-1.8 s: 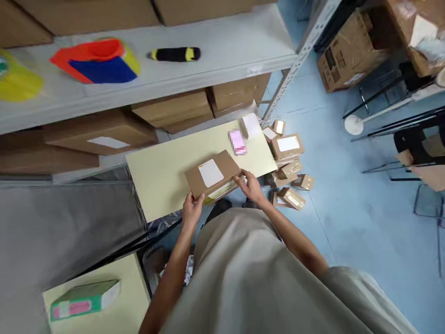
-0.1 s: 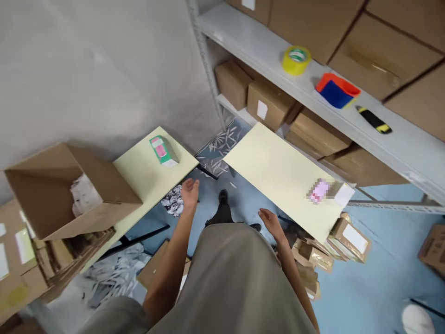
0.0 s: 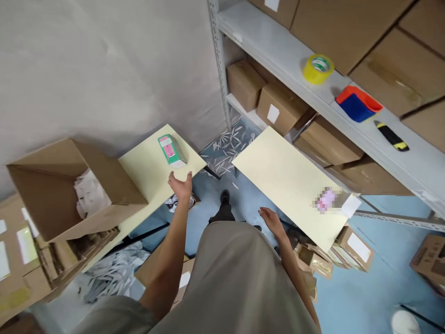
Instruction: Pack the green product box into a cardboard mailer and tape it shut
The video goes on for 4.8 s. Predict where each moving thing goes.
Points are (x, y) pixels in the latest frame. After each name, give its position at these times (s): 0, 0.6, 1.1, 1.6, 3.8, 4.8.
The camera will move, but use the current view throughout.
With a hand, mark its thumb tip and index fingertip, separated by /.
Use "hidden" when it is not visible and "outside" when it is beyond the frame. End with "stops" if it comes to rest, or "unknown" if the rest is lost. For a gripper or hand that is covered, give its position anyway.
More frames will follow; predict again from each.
green product box: (172, 150) (194, 141) (258, 149) (263, 158) (267, 144) (267, 144)
left hand: (192, 170)/(177, 170) (189, 150)/(184, 148) (241, 156)/(245, 144) (270, 128)/(272, 132) (11, 295)/(13, 306) (130, 189)/(144, 174)
right hand: (258, 210)/(257, 209) (229, 166)/(232, 167) (270, 139)/(278, 139) (254, 174)/(254, 171) (169, 174)/(168, 177) (210, 179)/(220, 171)

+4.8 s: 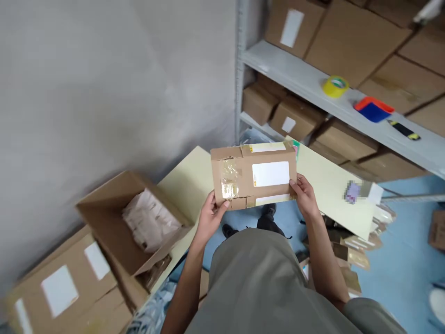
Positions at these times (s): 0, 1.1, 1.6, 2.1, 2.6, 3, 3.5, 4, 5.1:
small cardboard mailer: (254, 174) (344, 168) (336, 168) (332, 167) (327, 169) (343, 156) (343, 156) (343, 156) (313, 175)
orange and blue tape dispenser: (373, 109) (373, 109) (373, 109) (373, 109) (373, 109) (373, 109) (347, 140) (328, 172) (325, 175)
left hand: (228, 200)/(224, 188) (325, 164)/(310, 161) (319, 175)/(316, 166) (312, 180)/(314, 177) (310, 167)/(310, 166) (341, 134)/(343, 135) (343, 133)/(337, 135) (336, 153)/(326, 157) (303, 165)/(298, 166)
right hand: (290, 181)/(289, 174) (349, 175)/(347, 174) (338, 175)/(342, 173) (345, 169)/(340, 171) (329, 182)/(328, 178) (365, 127)/(369, 121) (349, 142)/(347, 145) (333, 175)/(330, 175) (331, 170)/(326, 173)

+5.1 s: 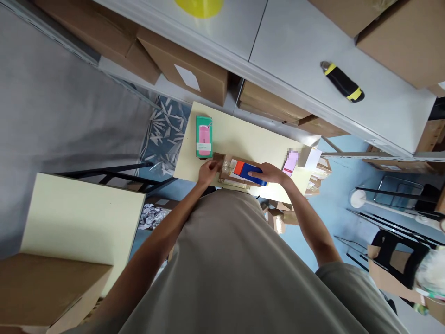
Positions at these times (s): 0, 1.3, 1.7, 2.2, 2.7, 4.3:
small cardboard mailer: (235, 173) (248, 173) (251, 179) (251, 179) (246, 173) (249, 165)
orange and blue tape dispenser: (248, 173) (274, 180) (293, 131) (290, 48) (293, 45) (293, 45)
left hand: (221, 162)/(218, 161) (240, 178)/(236, 157) (273, 149)/(284, 129) (241, 138)/(240, 124) (234, 170)/(231, 168) (230, 167)/(222, 160)
right hand: (248, 174)/(248, 170) (274, 183)/(279, 184) (293, 144)/(299, 137) (297, 91)/(307, 64) (261, 176)/(260, 175) unknown

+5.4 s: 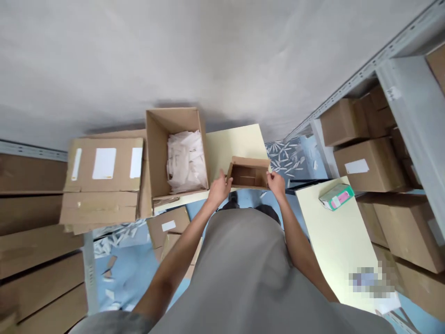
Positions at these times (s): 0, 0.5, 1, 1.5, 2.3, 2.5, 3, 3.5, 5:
green product box: (337, 197) (337, 197) (337, 197) (337, 197) (337, 197) (337, 197) (337, 197) (336, 192) (362, 240)
small cardboard mailer: (249, 173) (245, 170) (245, 168) (250, 168) (281, 190) (312, 215) (347, 241) (354, 243) (376, 249)
white packing paper wad: hidden hidden hidden (241, 155) (275, 187) (306, 210) (337, 231) (344, 235) hidden
small torn cardboard flap: hidden hidden hidden hidden (249, 172) (272, 168) (342, 238) (348, 242) hidden
left hand: (228, 177)/(222, 168) (193, 168)/(190, 165) unknown
right hand: (268, 172)/(267, 179) (266, 171)/(265, 177) (265, 169)/(264, 175) (264, 169)/(263, 174) (295, 202)/(292, 204) (322, 230)/(317, 231) (354, 257)/(347, 255) (357, 259)/(350, 256) (368, 259)/(362, 257)

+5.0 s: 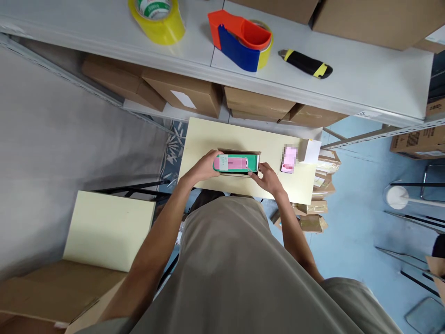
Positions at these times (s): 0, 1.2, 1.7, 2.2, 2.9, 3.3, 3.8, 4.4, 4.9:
green product box: (235, 163) (236, 167) (146, 217) (119, 249) (119, 249) (106, 256) (160, 219) (235, 173) hidden
small cardboard mailer: (237, 164) (236, 168) (138, 225) (105, 260) (105, 260) (84, 277) (142, 230) (226, 172) (230, 168)
white packing paper wad: hidden hidden hidden hidden hidden (71, 276) (131, 230) (223, 172) hidden
left hand: (217, 173)/(226, 156) (224, 168)/(220, 165) (139, 237)/(118, 223) (50, 319)/(45, 309) unknown
right hand: (250, 172)/(253, 170) (256, 168)/(252, 164) (162, 210)/(159, 196) (123, 241)/(112, 233) (123, 240)/(115, 232) (126, 241)/(115, 232) (183, 217)/(178, 200) (246, 177)/(250, 160) (247, 171)/(246, 167)

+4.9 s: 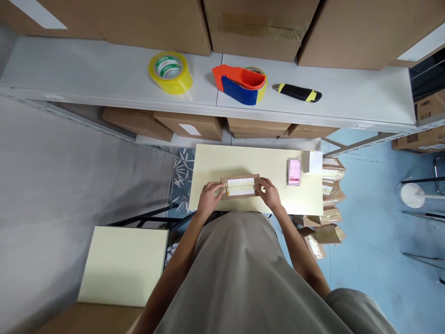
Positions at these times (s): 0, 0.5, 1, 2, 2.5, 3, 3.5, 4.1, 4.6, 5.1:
orange and blue tape dispenser: (240, 84) (238, 81) (236, 162) (244, 207) (248, 187) (248, 186) (273, 185) (278, 180) (250, 97) (245, 82)
left hand: (224, 190)/(225, 184) (219, 139)/(223, 134) (204, 172)/(213, 165) (220, 199)/(223, 200) (212, 186)/(213, 189) (231, 189)/(222, 174) (240, 192)/(227, 176) (240, 191)/(228, 175) (243, 124)/(223, 96) (223, 182)/(219, 179)
right hand: (257, 187)/(255, 184) (241, 106)/(243, 84) (237, 173)/(240, 168) (245, 211)/(256, 208) (244, 191)/(257, 189) (243, 192)/(252, 188) (268, 191)/(280, 189) (274, 184)/(278, 183) (251, 112)/(255, 105) (262, 153)/(268, 138)

